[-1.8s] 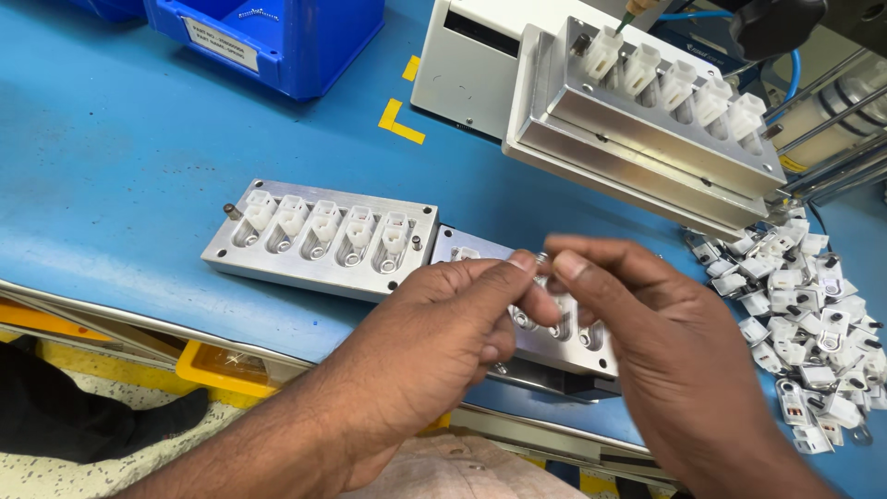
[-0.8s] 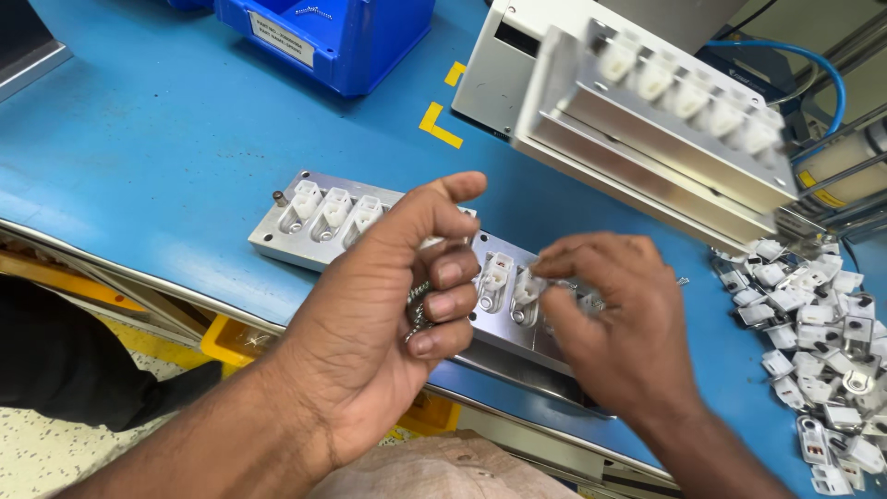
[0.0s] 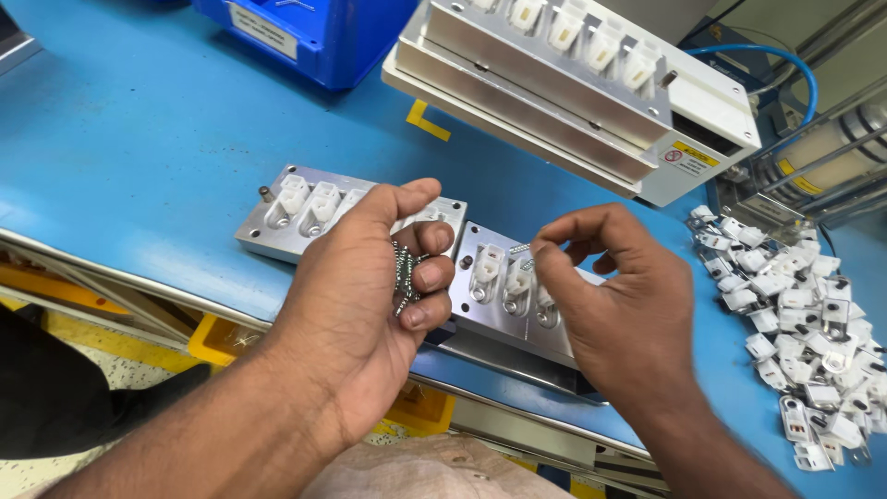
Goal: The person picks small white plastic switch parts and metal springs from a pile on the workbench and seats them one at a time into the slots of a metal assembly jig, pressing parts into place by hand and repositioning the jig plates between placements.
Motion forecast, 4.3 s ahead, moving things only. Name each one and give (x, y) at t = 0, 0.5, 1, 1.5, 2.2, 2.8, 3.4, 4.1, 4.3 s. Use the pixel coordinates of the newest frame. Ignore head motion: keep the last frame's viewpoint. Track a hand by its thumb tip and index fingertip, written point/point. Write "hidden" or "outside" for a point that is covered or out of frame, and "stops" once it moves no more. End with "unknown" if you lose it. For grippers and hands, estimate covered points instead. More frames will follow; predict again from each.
bunch of small metal springs: (405, 274) (344, 252) (356, 248) (381, 225) (323, 253) (289, 230) (318, 227) (289, 217) (282, 228)
small metal spring: hidden hidden hidden hidden (456, 203) (431, 208) hidden hidden hidden
left hand: (416, 194)/(425, 202) (345, 154)/(359, 172) (315, 123)/(373, 159) (273, 89)/(412, 130) (338, 177)/(353, 189) (284, 151)/(311, 163) (310, 182)/(316, 163) (260, 181)/(267, 174) (266, 191)/(270, 194)
right hand: (544, 246)/(552, 240) (517, 254)/(526, 245) (488, 261)/(497, 238) (408, 257)/(401, 207) (472, 196)/(476, 184) (450, 220)/(443, 207) (315, 251)/(313, 213) (425, 193)/(424, 182) (423, 197)/(419, 185)

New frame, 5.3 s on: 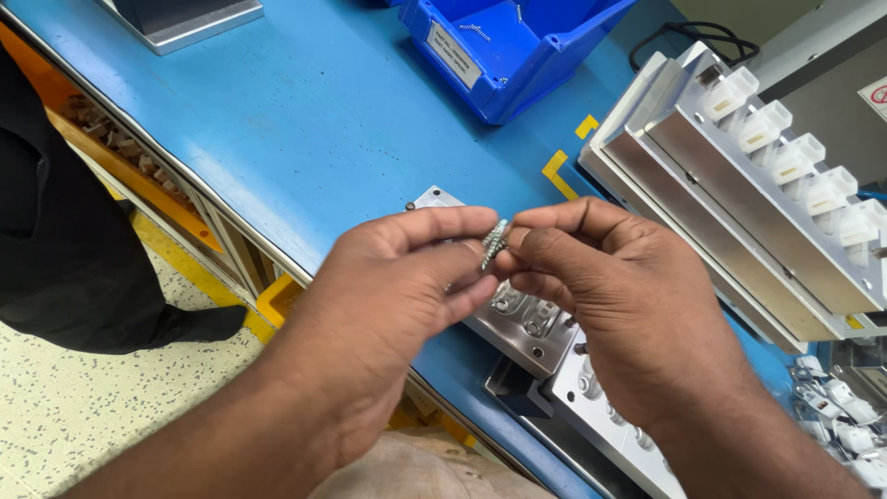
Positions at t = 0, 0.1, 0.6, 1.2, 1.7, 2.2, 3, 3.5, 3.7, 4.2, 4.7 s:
bunch of small metal springs: (493, 244) (495, 242) (483, 254) (488, 255) (457, 239) (448, 230) (439, 222) (404, 211) (409, 208) (380, 232) (352, 256)
left hand: (486, 244)/(493, 224) (490, 246)/(495, 230) (470, 250)/(486, 271) (491, 265)/(499, 289) (450, 250)/(466, 286) (444, 240)/(447, 251) (444, 227)/(446, 215) (405, 228)/(413, 229) (406, 225)/(411, 229) (432, 224)/(461, 248) (368, 194)/(385, 217)
right hand: (525, 233)/(516, 232) (524, 233)/(515, 231) (518, 254)/(527, 253) (560, 273)/(562, 288) (521, 247)/(513, 233) (506, 254)/(501, 238) (487, 239)/(494, 235) (484, 223)/(490, 213) (489, 230)/(493, 220) (458, 227)/(447, 211) (462, 200)/(459, 191)

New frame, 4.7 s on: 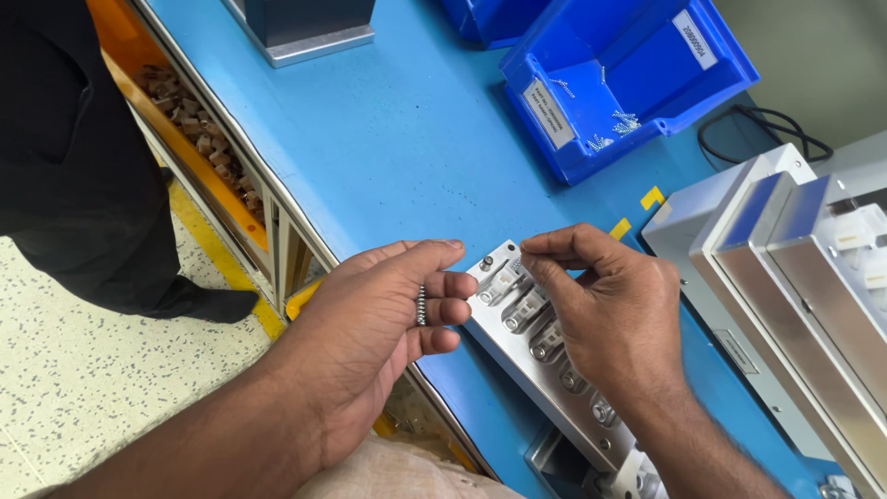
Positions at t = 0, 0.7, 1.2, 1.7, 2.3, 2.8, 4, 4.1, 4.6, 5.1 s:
bunch of small metal springs: (421, 305) hidden hidden (566, 252) (710, 312) hidden hidden hidden hidden hidden
left hand: (451, 248)/(459, 270) (450, 279)/(479, 267) (470, 256)/(480, 259) (568, 274)/(589, 167) (704, 343)/(746, 242) outside outside outside (837, 388)/(801, 326) (869, 422)/(827, 359)
right hand: (533, 264)/(530, 252) (532, 268)/(539, 251) (520, 286)/(510, 259) (589, 266)/(583, 243) (749, 333)/(733, 315) outside outside outside outside outside

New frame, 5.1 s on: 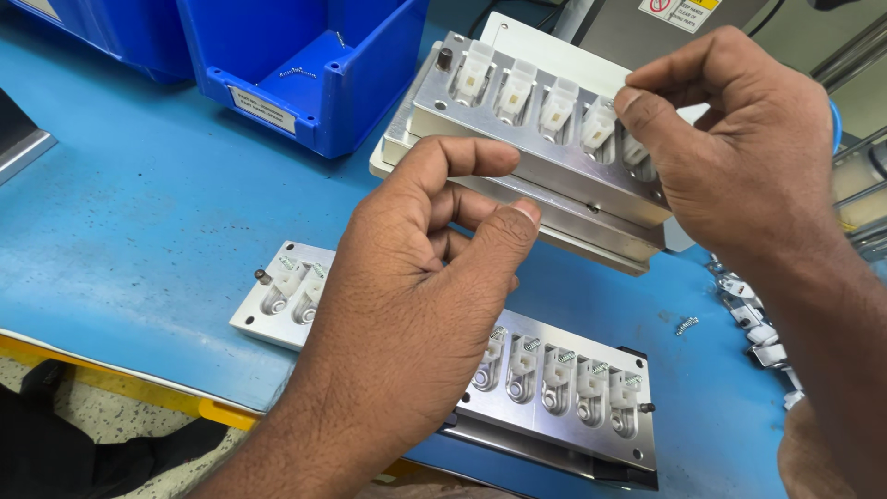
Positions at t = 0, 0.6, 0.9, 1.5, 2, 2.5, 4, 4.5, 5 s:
tangled metal springs: (686, 326) (686, 326) (686, 326) (760, 272) (739, 250) (705, 130) outside hidden hidden
left hand: (532, 210)/(522, 173) (553, 220)/(537, 186) (618, 261)/(610, 241) (774, 313)/(729, 290) (724, 271)/(701, 273) (641, 139)/(656, 201) (452, 24)/(465, 70) (485, 29)/(492, 77) outside/(442, 7)
right hand: (633, 98)/(643, 91) (641, 106)/(625, 99) (718, 282)/(724, 251) (769, 291)/(738, 277) (764, 240)/(730, 211) (751, 125)/(799, 101) (559, 79)/(577, 60) (549, 65)/(542, 24) (652, 5)/(646, 9)

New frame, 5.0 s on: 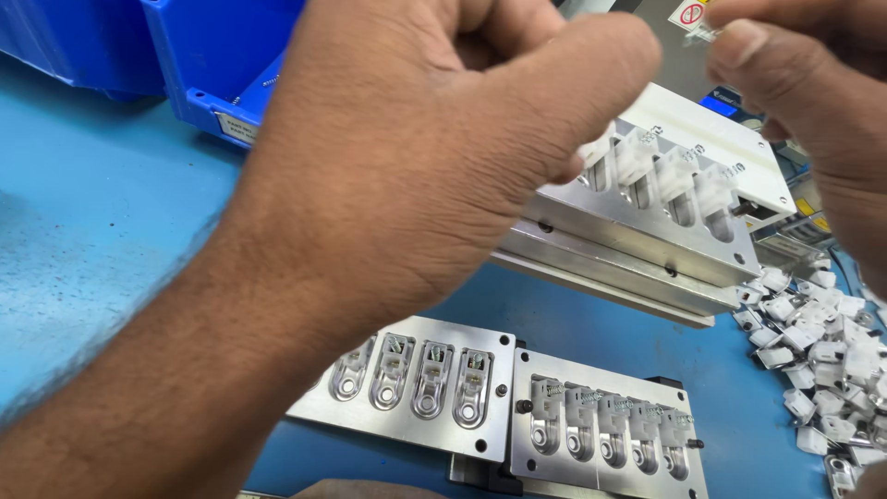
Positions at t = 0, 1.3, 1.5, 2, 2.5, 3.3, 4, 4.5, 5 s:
metal jig plate with white parts: (399, 381) (399, 381) (399, 381) (399, 381) (399, 381) (379, 351) (113, 47) outside outside
empty metal jig plate: hidden hidden hidden hidden hidden hidden (234, 224) (380, 330) (347, 293)
tangled metal springs: hidden (550, 68) (611, 77) hidden hidden hidden hidden hidden hidden
left hand: (639, 56)/(580, 99) (561, 105)/(559, 94) (610, 96)/(596, 88) outside/(488, 85) outside/(424, 103) outside (188, 223)/(237, 220) (383, 351)/(395, 338) (288, 302)/(305, 300)
right hand: (736, 53)/(717, 50) (618, 114)/(623, 99) (652, 89)/(652, 73) (593, 67)/(606, 61) (605, 112)/(599, 106) (362, 436)/(371, 272) (98, 157)/outside outside outside

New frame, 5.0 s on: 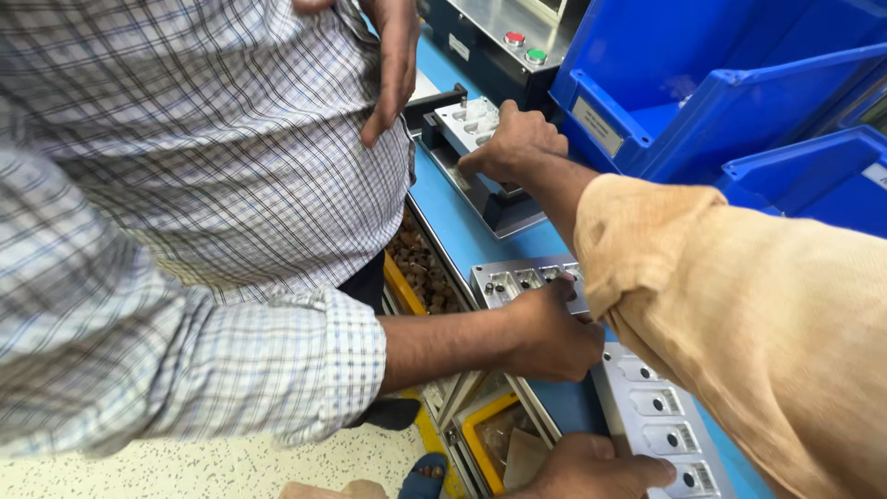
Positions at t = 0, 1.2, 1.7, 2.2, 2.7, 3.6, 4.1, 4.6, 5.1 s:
metal jig plate with white parts: hidden (762, 460) (448, 49) hidden hidden hidden hidden hidden hidden
empty metal jig plate: (663, 430) (626, 463) (668, 428) (683, 443) (701, 461) outside outside outside outside
empty metal jig plate: (534, 284) (534, 284) (534, 284) (534, 284) (534, 284) outside outside outside outside
left hand: (610, 395)/(617, 404) (636, 453)/(623, 465) (573, 350)/(587, 373) (455, 184)/(446, 193) (553, 294)/(566, 310) outside outside outside outside
right hand: (450, 161)/(505, 113) outside/(842, 422) (420, 98)/(494, 78) (364, 51)/(398, 41) (527, 187)/(531, 159) outside outside unknown

